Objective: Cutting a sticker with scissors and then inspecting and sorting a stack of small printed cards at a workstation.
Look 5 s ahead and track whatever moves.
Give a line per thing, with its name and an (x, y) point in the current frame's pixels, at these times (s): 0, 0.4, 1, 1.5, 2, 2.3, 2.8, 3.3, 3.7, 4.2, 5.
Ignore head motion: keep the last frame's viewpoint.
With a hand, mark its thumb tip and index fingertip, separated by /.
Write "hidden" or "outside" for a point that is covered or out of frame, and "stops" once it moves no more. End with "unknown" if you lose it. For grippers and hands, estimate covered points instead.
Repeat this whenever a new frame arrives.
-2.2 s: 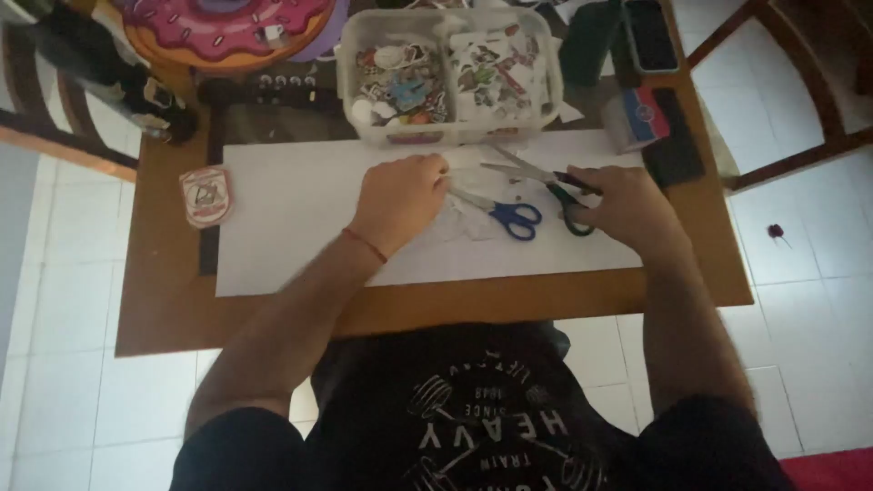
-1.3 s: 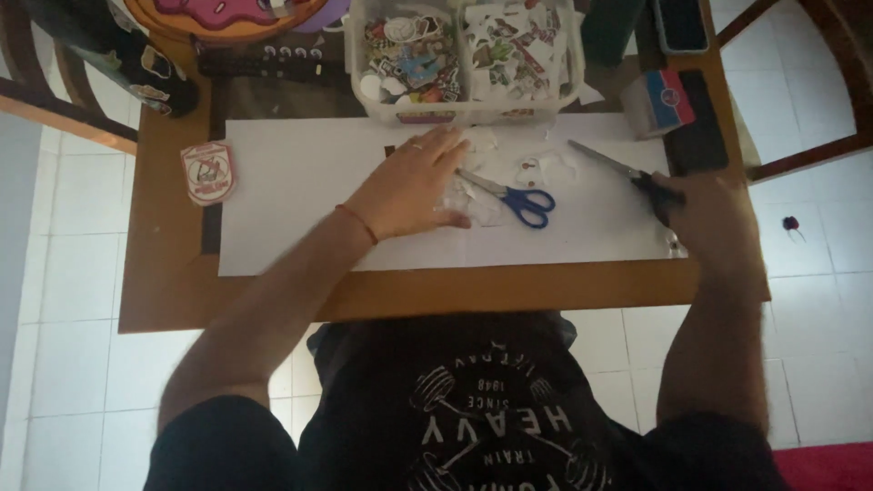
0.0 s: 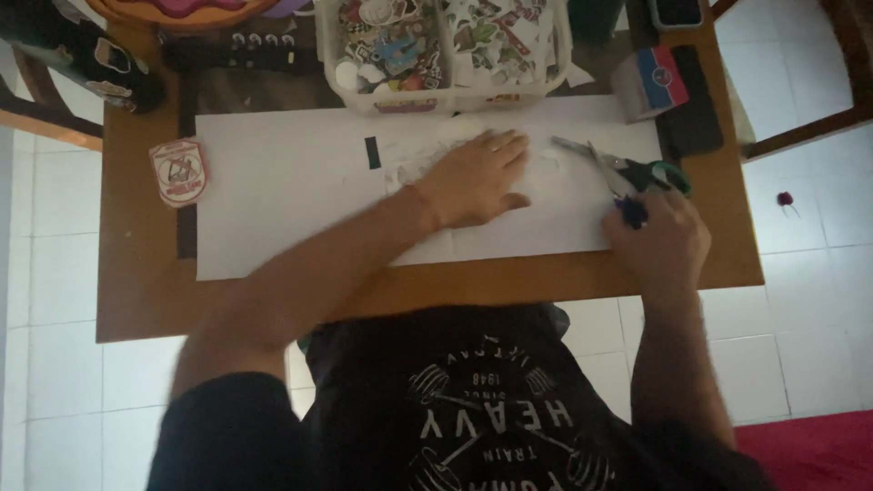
pile of white paper scraps: (434, 164) (440, 179) (456, 177) (443, 160) (441, 147) (436, 143) (429, 146) stops
small black rectangular sticker: (372, 151) hidden hidden hidden (398, 122) (398, 124) hidden hidden hidden hidden hidden
stack of small printed cards: (629, 89) (629, 89) (629, 89) (629, 89) (629, 89) (629, 89) (629, 89) (629, 89) (633, 84) (637, 78) (497, 145)
left hand: (534, 203)/(527, 157) (432, 218)/(387, 144) (475, 245)/(452, 141) (467, 208)/(448, 131) (425, 173)/(415, 153) (413, 166)/(418, 163) (432, 183)/(423, 186) (422, 186)/(409, 183) (429, 177)/(413, 156) (421, 181)/(412, 166) (504, 245)/(447, 101)
right hand: (616, 210)/(638, 203) (524, 220)/(546, 180) (494, 200)/(487, 174) (473, 229)/(471, 204) (471, 178)/(474, 172) (466, 173)/(466, 166) (461, 188)/(459, 173) (474, 197)/(467, 175) (579, 134)/(610, 97) (617, 95)/(661, 65) (503, 152)/(487, 117)

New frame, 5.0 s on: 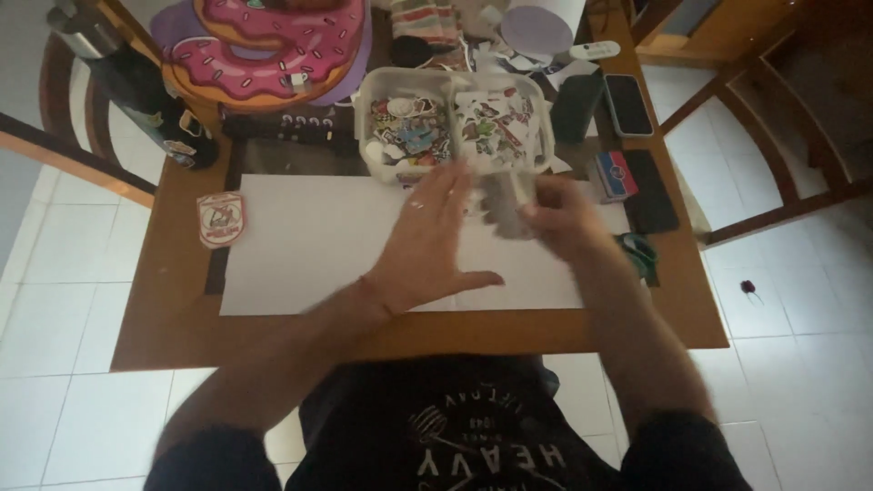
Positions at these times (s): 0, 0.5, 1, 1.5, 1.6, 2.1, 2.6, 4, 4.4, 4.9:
stack of small printed cards: (507, 203) (481, 221) (490, 219) (494, 202) (500, 199) (512, 195) (513, 193) (513, 200) (503, 206) (495, 213)
smaller stack of printed cards: hidden hidden hidden (452, 196) (431, 173) (437, 179) (455, 203) (429, 193) (444, 208) (439, 214)
left hand: (512, 279)/(475, 168) (495, 249)/(500, 176) (511, 268)/(496, 172) (461, 192)/(442, 198) (440, 168)/(431, 174) (449, 171)/(439, 169) (473, 200)/(460, 187) (441, 189)/(436, 173) (456, 202)/(442, 199) (453, 218)/(443, 218)
right hand: (512, 208)/(499, 184) (483, 234)/(482, 224) (477, 227)/(475, 211) (476, 209)/(475, 184) (482, 205)/(479, 175) (494, 199)/(497, 175) (498, 198)/(501, 183) (499, 210)/(495, 187) (487, 212)/(487, 188) (472, 219)/(475, 201)

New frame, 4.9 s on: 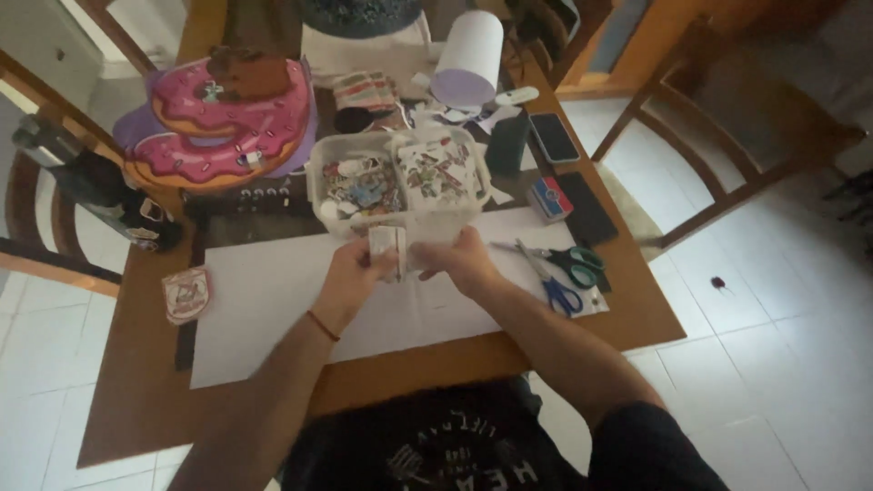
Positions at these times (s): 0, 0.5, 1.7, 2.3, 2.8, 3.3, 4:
stack of small printed cards: (431, 240) (457, 218) (456, 219) (456, 222) (433, 241) (468, 211) (439, 238)
smaller stack of printed cards: (387, 251) (343, 226) (358, 232) (370, 239) (383, 242) (345, 224) (385, 249)
left hand: (399, 252)/(392, 254) (352, 224)/(348, 211) (368, 225)/(373, 218) (383, 230)/(389, 222) (379, 237)/(380, 232) (351, 224)/(353, 213) (393, 245)/(394, 242)
right hand: (413, 249)/(415, 233) (446, 220)/(443, 206) (447, 219)/(444, 206) (443, 229)/(445, 211) (415, 249)/(415, 235) (461, 213)/(459, 198) (424, 247)/(425, 230)

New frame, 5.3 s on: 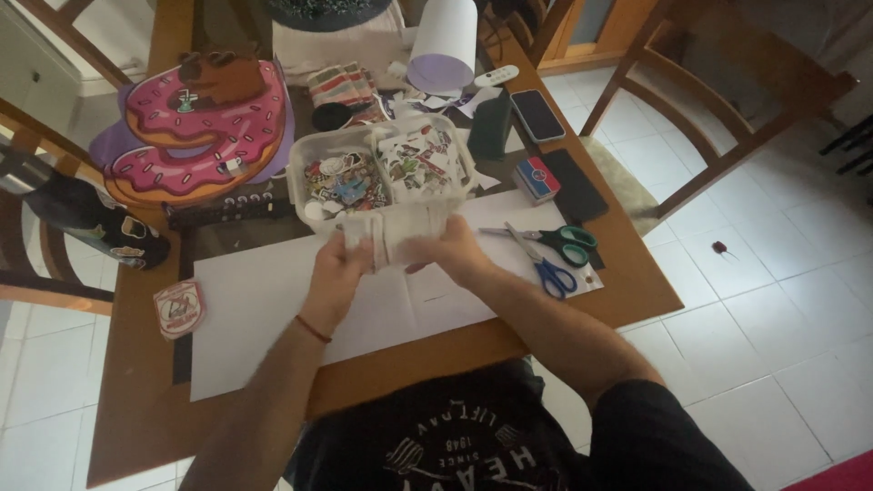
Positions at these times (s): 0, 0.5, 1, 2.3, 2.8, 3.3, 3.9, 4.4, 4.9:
stack of small printed cards: (413, 232) (434, 212) (428, 218) (439, 210) (415, 236) (442, 206) (425, 223) (421, 230) (438, 209)
smaller stack of printed cards: (362, 239) (326, 223) (346, 230) (331, 226) (369, 246) (319, 224) (361, 237) (361, 237) (327, 225)
left hand: (369, 238)/(366, 229) (339, 218)/(334, 203) (355, 221)/(361, 234) (344, 221)/(336, 203) (382, 242)/(382, 234) (326, 224)/(321, 205) (366, 235)/(366, 217) (365, 242)/(360, 219) (334, 220)/(325, 200)
right hand: (401, 245)/(398, 225) (425, 215)/(420, 199) (414, 229)/(412, 209) (431, 222)/(428, 207) (392, 252)/(394, 234) (429, 216)/(423, 199) (408, 239)/(408, 221) (402, 242)/(401, 229) (428, 220)/(424, 207)

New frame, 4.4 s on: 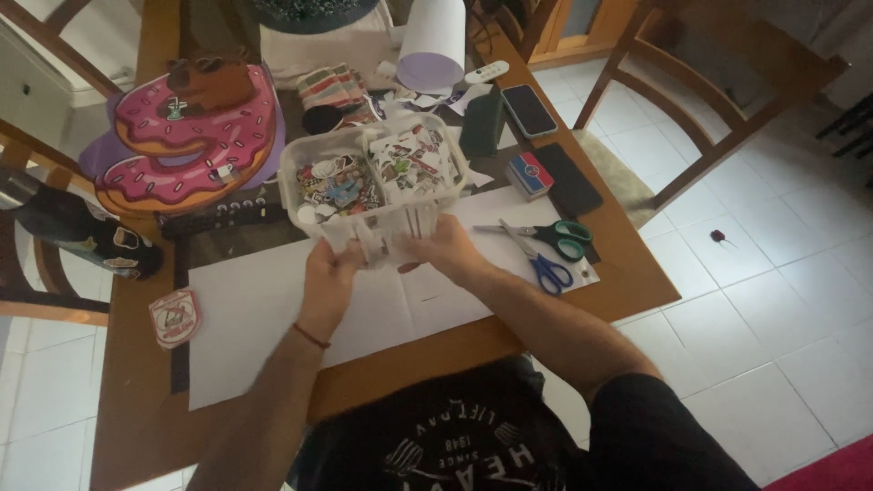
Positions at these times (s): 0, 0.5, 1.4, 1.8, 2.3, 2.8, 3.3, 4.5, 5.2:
stack of small printed cards: (411, 229) (427, 207) (412, 228) (427, 209) (406, 229) (408, 223) (423, 205) (413, 229) (419, 218)
smaller stack of printed cards: (352, 239) (316, 228) (353, 238) (322, 230) (355, 242) (335, 236) (320, 233) (340, 236) (333, 235)
left hand: (356, 243)/(350, 220) (322, 222)/(313, 203) (361, 240)/(363, 229) (329, 224)/(317, 208) (366, 239)/(366, 231) (336, 235)/(336, 222) (323, 226)/(322, 211) (351, 232)/(345, 212) (339, 242)/(339, 228)
right hand: (392, 242)/(391, 229) (417, 218)/(413, 205) (391, 242)/(392, 221) (415, 222)/(412, 201) (390, 249)/(393, 229) (391, 233)/(391, 221) (411, 216)/(411, 199) (392, 234)/(395, 222) (406, 227)/(405, 214)

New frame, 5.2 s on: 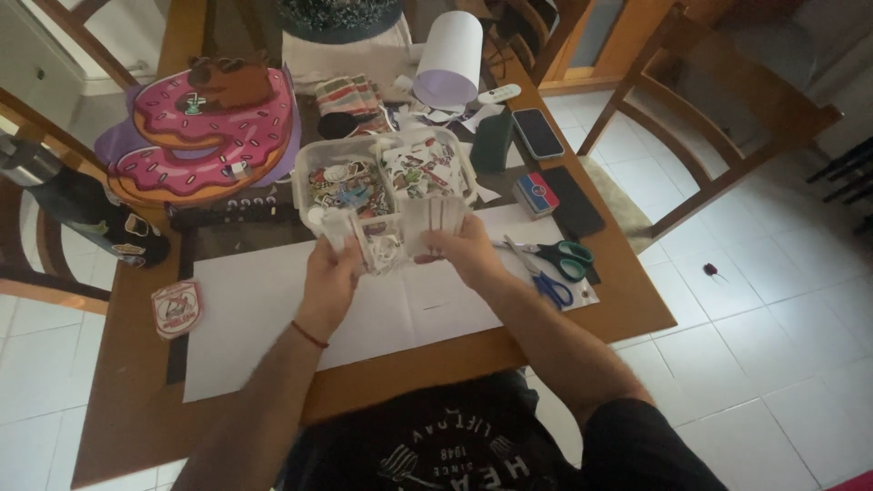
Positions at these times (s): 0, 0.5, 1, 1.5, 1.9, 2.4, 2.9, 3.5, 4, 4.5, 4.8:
stack of small printed cards: (432, 225) (416, 240) (442, 215) (430, 224) (421, 238) (440, 214) (430, 223) (417, 239) (445, 213) (424, 231) (420, 242)
smaller stack of printed cards: (345, 236) (367, 250) (334, 234) (353, 240) (372, 253) (333, 229) (351, 238) (367, 247) (334, 232) (363, 244) (375, 258)
left hand: (352, 243)/(351, 230) (374, 249)/(373, 234) (340, 225)/(334, 206) (359, 236)/(355, 217) (381, 247)/(382, 235) (337, 235)/(331, 220) (355, 235)/(350, 217) (371, 241)/(372, 229) (343, 224)/(331, 205) (367, 238)/(363, 223) (385, 251)/(385, 241)
right hand: (419, 233)/(419, 221) (391, 260)/(394, 245) (433, 224)/(428, 207) (418, 237)/(418, 223) (395, 255)/(399, 234) (432, 225)/(426, 209) (421, 233)/(419, 220) (399, 260)/(400, 239) (437, 218)/(428, 205) (411, 244)/(408, 231) (394, 261)/(398, 243)

